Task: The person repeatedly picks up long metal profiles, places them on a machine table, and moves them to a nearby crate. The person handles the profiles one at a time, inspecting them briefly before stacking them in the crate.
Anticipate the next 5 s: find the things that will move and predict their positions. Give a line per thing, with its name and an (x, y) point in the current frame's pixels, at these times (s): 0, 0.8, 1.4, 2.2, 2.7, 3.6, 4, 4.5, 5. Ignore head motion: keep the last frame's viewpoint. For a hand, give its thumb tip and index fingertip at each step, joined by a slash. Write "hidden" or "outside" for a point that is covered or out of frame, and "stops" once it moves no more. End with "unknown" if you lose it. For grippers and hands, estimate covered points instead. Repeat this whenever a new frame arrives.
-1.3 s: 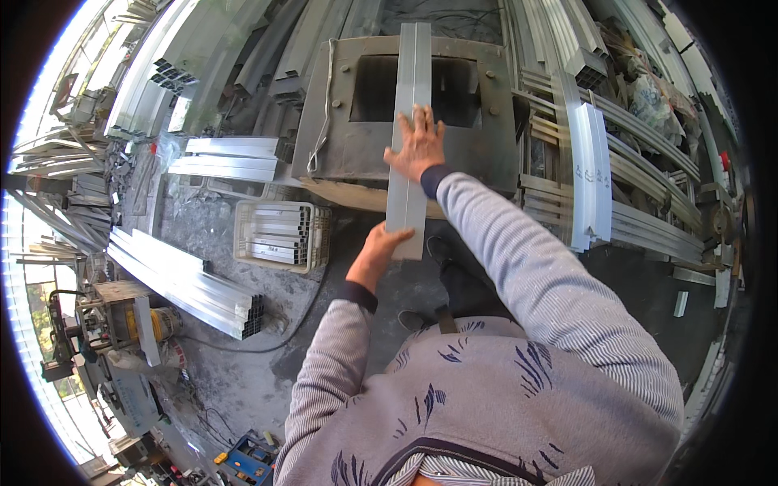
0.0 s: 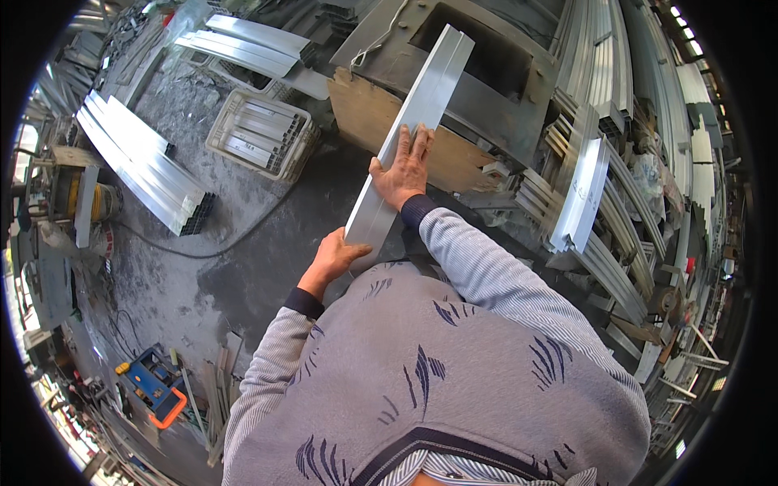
pair of long aluminum profiles: (411, 131) (418, 135) (452, 99) (453, 68) (428, 109) (470, 53) (473, 72) (432, 112) (386, 162)
left hand: (367, 248)/(359, 240) (382, 248)/(388, 242) (408, 211)/(382, 187) (419, 169)/(393, 139) (383, 227)/(360, 198) (438, 137)/(410, 99) (434, 166)/(411, 133) (383, 232)/(358, 200) (336, 274)/(308, 249)
right hand: (375, 161)/(406, 127) (403, 157)/(439, 119) (442, 113)/(431, 114) (427, 90)/(425, 101) (397, 143)/(396, 149) (450, 65)/(456, 87) (450, 90)/(460, 114) (402, 148)/(417, 165) (355, 197)/(362, 199)

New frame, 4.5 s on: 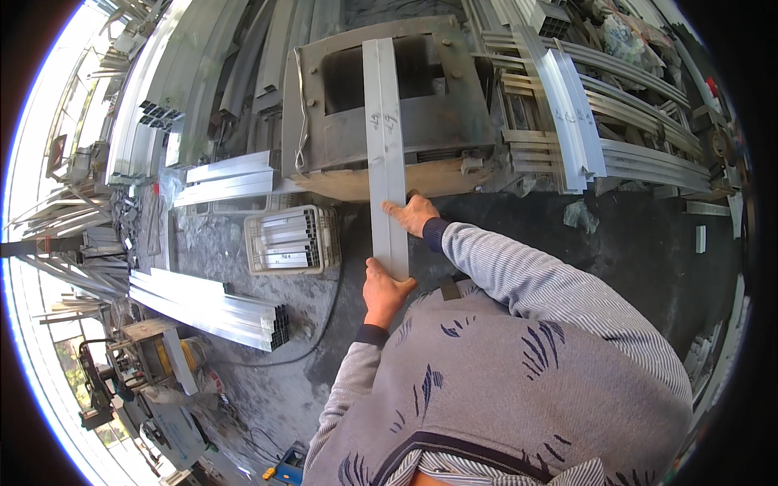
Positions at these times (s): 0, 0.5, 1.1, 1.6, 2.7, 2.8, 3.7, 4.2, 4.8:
pair of long aluminum profiles: (385, 156) (379, 221) (368, 255) (368, 237) (396, 275) (391, 274) (457, 188) (482, 139) (578, 141)
left hand: (410, 279)/(376, 265) (393, 332)/(360, 323) (370, 374)/(383, 353) (380, 372)/(382, 346) (409, 386)/(395, 367) (409, 386)/(396, 368) (459, 336)/(453, 321) (474, 315)/(464, 297) (465, 265)/(463, 248)
right hand: (380, 205)/(408, 204) (371, 265)/(382, 260) (360, 286)/(368, 267) (360, 299)/(374, 260) (393, 251)/(390, 242) (391, 253)/(387, 242) (454, 240)/(449, 219) (507, 227)/(483, 184) (574, 209)/(561, 165)

